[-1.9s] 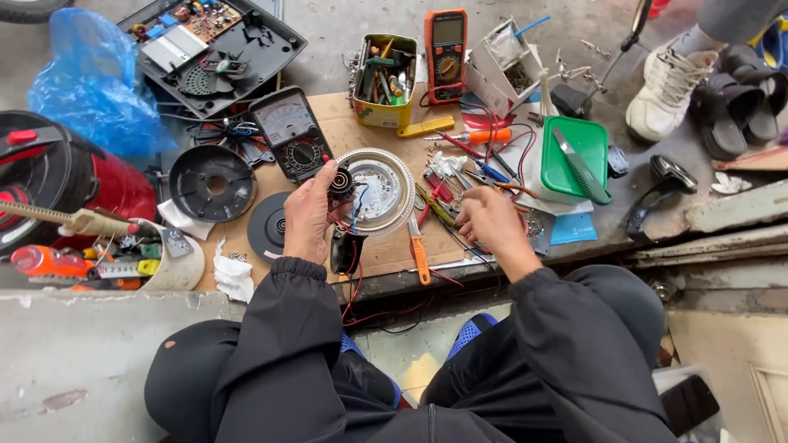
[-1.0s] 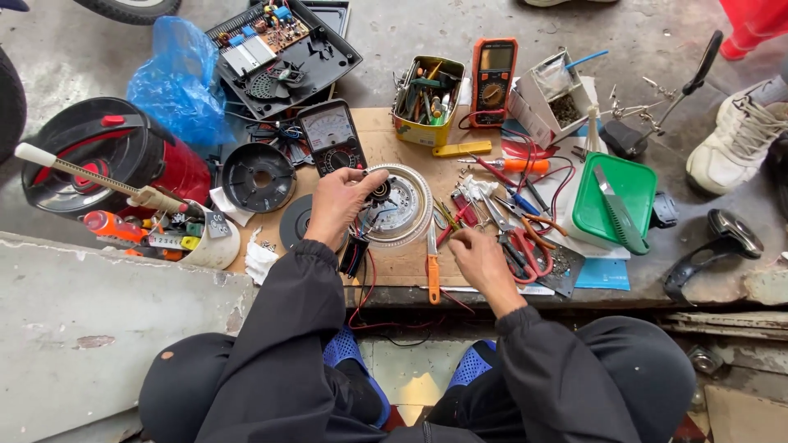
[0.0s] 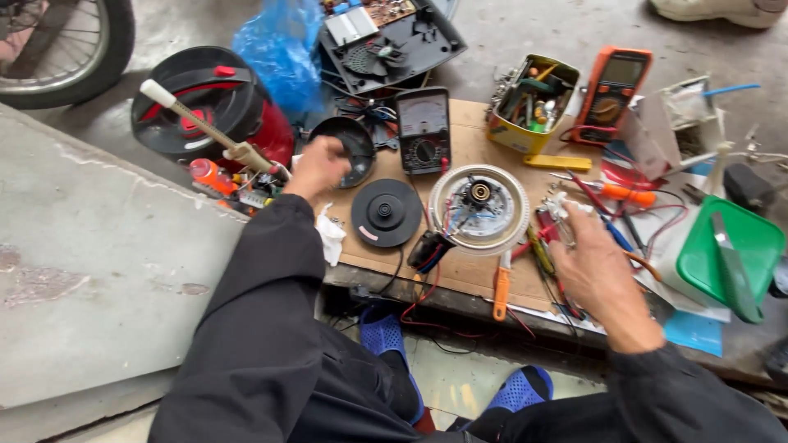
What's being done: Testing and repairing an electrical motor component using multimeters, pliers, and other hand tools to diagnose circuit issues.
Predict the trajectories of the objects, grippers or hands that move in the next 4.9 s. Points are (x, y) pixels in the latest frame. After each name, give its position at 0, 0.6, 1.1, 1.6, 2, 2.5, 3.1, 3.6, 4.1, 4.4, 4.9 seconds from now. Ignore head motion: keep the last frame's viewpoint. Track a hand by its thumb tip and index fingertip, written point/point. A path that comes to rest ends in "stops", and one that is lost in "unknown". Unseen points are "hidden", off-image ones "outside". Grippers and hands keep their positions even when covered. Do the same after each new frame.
red test probe: hidden hidden hidden (547, 319) (607, 265) outside (478, 354) (565, 248) (565, 171) (547, 185) (526, 191)
black test probe: hidden hidden hidden hidden hidden hidden (446, 360) (350, 236) (390, 174) (405, 182) (407, 183)
left hand: (350, 166)/(342, 147) (360, 285)/(359, 290) (440, 304)/(437, 305) (396, 297)/(411, 300) (372, 294)/(380, 302) (379, 305)/(369, 303) (445, 331)/(446, 302) (375, 225)/(379, 220) (436, 177)/(432, 178) (441, 179)/(436, 186) (440, 175)/(438, 182)
right hand: (555, 250)/(563, 207) (417, 332)/(425, 316) (419, 326)/(416, 317) (515, 347)/(506, 333) (728, 317)/(658, 281) outside (467, 392)/(454, 366) (657, 330)/(637, 243) (565, 163)/(549, 156) (509, 176)/(527, 173) (485, 183)/(494, 180)

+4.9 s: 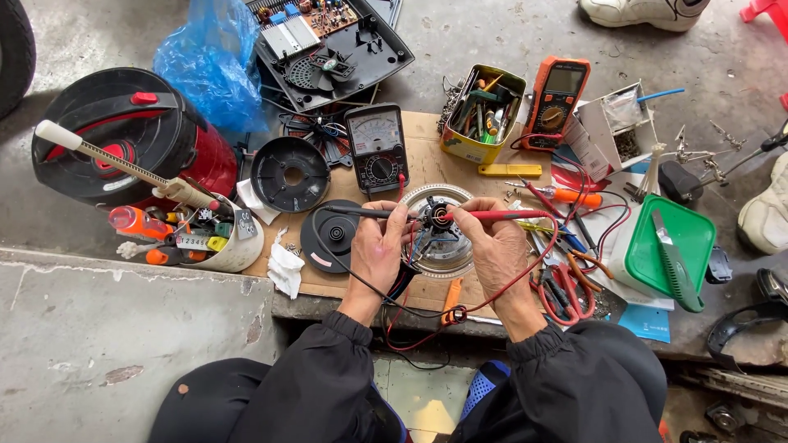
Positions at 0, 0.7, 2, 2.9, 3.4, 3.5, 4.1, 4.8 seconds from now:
red test probe: (492, 215) (493, 222) (495, 227) (504, 230) (499, 230) (501, 232) (522, 253) (521, 251)
black test probe: (369, 213) (373, 211) (382, 208) (390, 208) (385, 208) (385, 207) (412, 203) (411, 201)
left hand: (404, 203)/(402, 208) (405, 203)/(402, 206) (415, 205)/(412, 209) (419, 208)/(418, 214) (419, 204)/(414, 209) (419, 205)/(414, 210) (449, 206)/(442, 206) (449, 204)/(440, 205)
right hand: (452, 210)/(460, 204) (452, 211)/(461, 209) (461, 213)/(465, 214) (462, 220)/(464, 219) (460, 216)/(465, 216) (465, 215)/(469, 215) (492, 235)/(496, 231) (493, 234)/(496, 231)

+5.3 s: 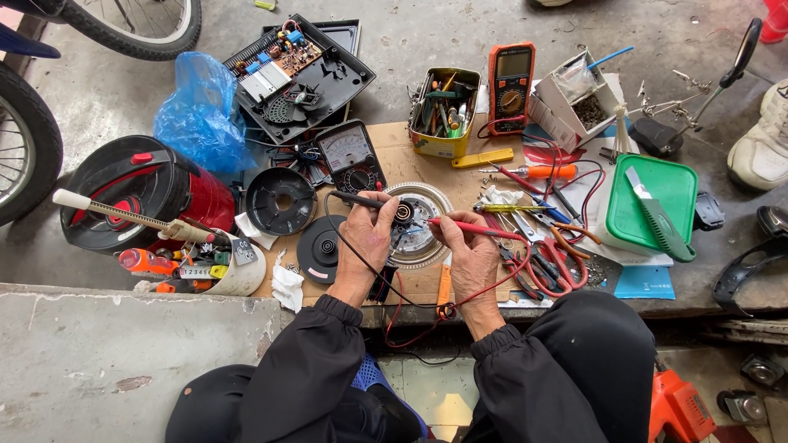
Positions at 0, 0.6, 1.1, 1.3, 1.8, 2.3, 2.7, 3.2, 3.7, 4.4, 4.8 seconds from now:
red test probe: (474, 229) (472, 230) (470, 230) (468, 230) (463, 230) (459, 231) (458, 230) (456, 232) (463, 239) (453, 291) (453, 291)
black test probe: (363, 201) (363, 200) (364, 199) (365, 200) (364, 201) (364, 202) (363, 201) (360, 203) (355, 207) (432, 373) hidden
left hand: (396, 199)/(394, 202) (395, 198)/(391, 202) (398, 199)/(394, 205) (397, 199)/(392, 205) (397, 200)/(393, 206) (397, 202)/(393, 207) (396, 203)/(392, 207) (393, 202)/(389, 206) (386, 202)/(386, 207) (399, 302)/(397, 298) (391, 212)/(385, 220)
right hand: (441, 216)/(446, 214) (439, 219)/(444, 217) (438, 219)/(442, 217) (435, 219)/(439, 218) (428, 219)/(434, 218) (425, 221)/(429, 218) (423, 220)/(428, 218) (422, 223)/(428, 218) (429, 229)/(433, 224) (458, 262)/(454, 237) (406, 212)/(407, 202)

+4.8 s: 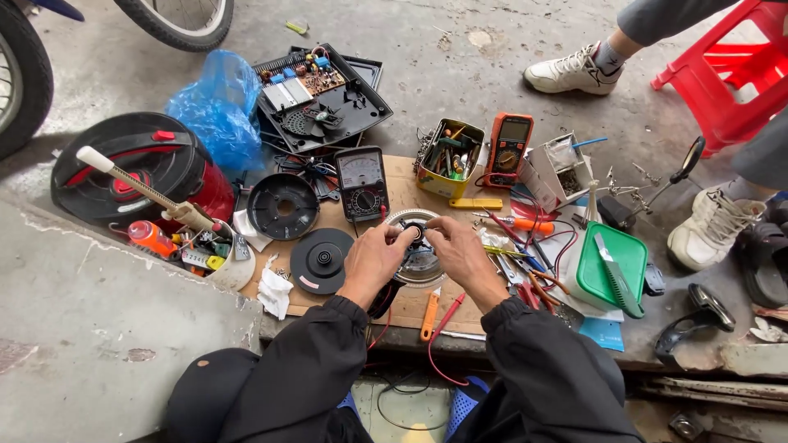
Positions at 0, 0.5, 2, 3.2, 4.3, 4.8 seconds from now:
black kettle connector with copper rings: (412, 231) (418, 248) (394, 248) (424, 253) (409, 246) (408, 245)
left hand: (417, 232)/(403, 239) (411, 263)/(404, 252) (397, 237)/(395, 248) (422, 268)/(434, 244) (422, 247)/(410, 225) (420, 248)/(406, 229)
right hand: (427, 234)/(425, 226) (437, 240)/(429, 235) (406, 244)/(405, 228) (454, 236)/(436, 240) (444, 249)/(431, 236) (442, 252)/(430, 236)

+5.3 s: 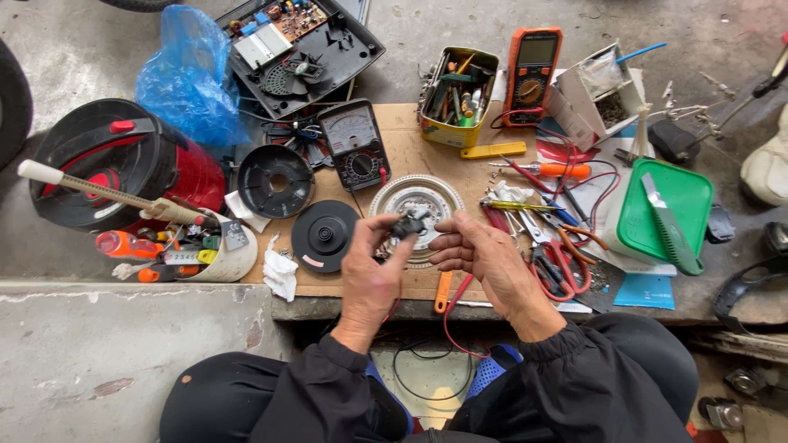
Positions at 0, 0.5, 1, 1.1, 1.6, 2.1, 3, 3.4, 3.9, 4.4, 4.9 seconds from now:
black kettle connector with copper rings: (408, 225) (409, 204) (405, 210) (406, 209) (404, 214) (401, 213) (419, 216) (419, 218) (421, 221) (418, 225) (418, 218)
red and black handled pliers: hidden (517, 268) (507, 251) (507, 252) (532, 232) (554, 248) (478, 253) (477, 250) (486, 251) (492, 247) (487, 236)
left hand: (416, 240)/(396, 219) (415, 204)/(404, 190) (416, 212)/(413, 191) (415, 212)/(414, 191) (415, 218)/(418, 199) (408, 213)/(415, 204) (433, 229)/(434, 199) (434, 232)/(434, 204) (433, 235)/(433, 205) (434, 237)/(434, 207) (432, 228)/(430, 203)
right hand: (460, 212)/(437, 227) (531, 256)/(533, 272) (511, 268)/(514, 254) (513, 270)/(516, 256) (516, 238)/(535, 222) (559, 268)/(554, 229) (470, 264)/(480, 284) (463, 258)/(472, 285) (466, 253)/(469, 283) (468, 245)/(475, 268) (477, 239)/(482, 268)

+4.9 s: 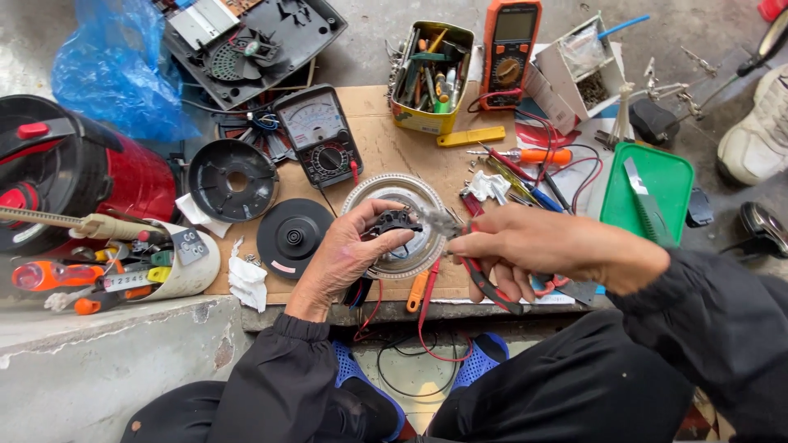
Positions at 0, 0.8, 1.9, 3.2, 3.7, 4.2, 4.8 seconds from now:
black kettle connector with copper rings: (394, 225) (377, 213) (364, 228) (367, 220) (361, 223) (360, 226) (364, 231)
red and black handled pliers: (472, 244) (460, 243) (531, 224) stops
yellow handled screwdriver: (508, 177) (508, 177) (508, 177) (542, 151) (517, 148) (524, 269) (382, 291)
left hand: (411, 237)/(407, 206) (382, 198)/(386, 195) (374, 212)/(367, 208) (364, 198)/(368, 205) (363, 199)/(362, 213) (357, 208)/(361, 216) (363, 213)/(365, 219)
right hand: (462, 250)/(469, 282) (466, 261)/(459, 244) (548, 233)/(558, 217) (535, 185)/(522, 188) (524, 172)/(529, 166) (447, 235)/(437, 223) (396, 234)/(406, 229)

